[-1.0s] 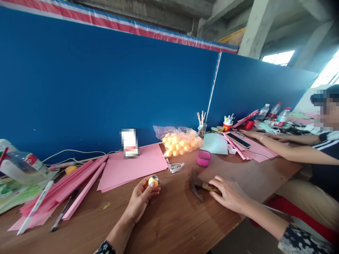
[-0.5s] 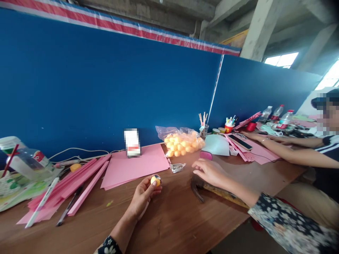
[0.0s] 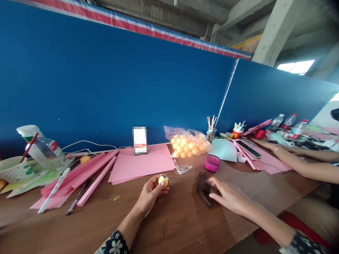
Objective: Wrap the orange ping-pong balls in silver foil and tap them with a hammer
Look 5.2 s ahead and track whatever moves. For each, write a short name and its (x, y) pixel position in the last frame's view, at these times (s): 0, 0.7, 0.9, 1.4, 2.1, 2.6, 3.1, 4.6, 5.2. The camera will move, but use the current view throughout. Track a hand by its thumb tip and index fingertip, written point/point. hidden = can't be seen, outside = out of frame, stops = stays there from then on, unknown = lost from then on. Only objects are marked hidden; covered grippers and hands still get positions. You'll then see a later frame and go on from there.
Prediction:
orange ping-pong ball with silver foil: (164, 181) (163, 180) (163, 181) (164, 180) (165, 180) (164, 180) (161, 178) (155, 174) (159, 177)
small metal nail: hidden hidden hidden hidden hidden hidden hidden (162, 171) (288, 128)
left hand: (164, 182)/(166, 178) (164, 182)/(166, 177) (164, 181)/(165, 177) (165, 181)/(166, 177) (168, 181)/(168, 178) (167, 181)/(168, 178) (163, 181)/(163, 173) (153, 173)/(153, 168) (159, 175)/(160, 170)
right hand: (213, 191)/(209, 183) (222, 190)/(220, 182) (203, 180)/(201, 176) (185, 168)/(186, 172) (184, 165)/(183, 166) (184, 161)/(184, 165) (165, 170)/(164, 172) (163, 165)/(163, 168) (288, 133)/(286, 127)

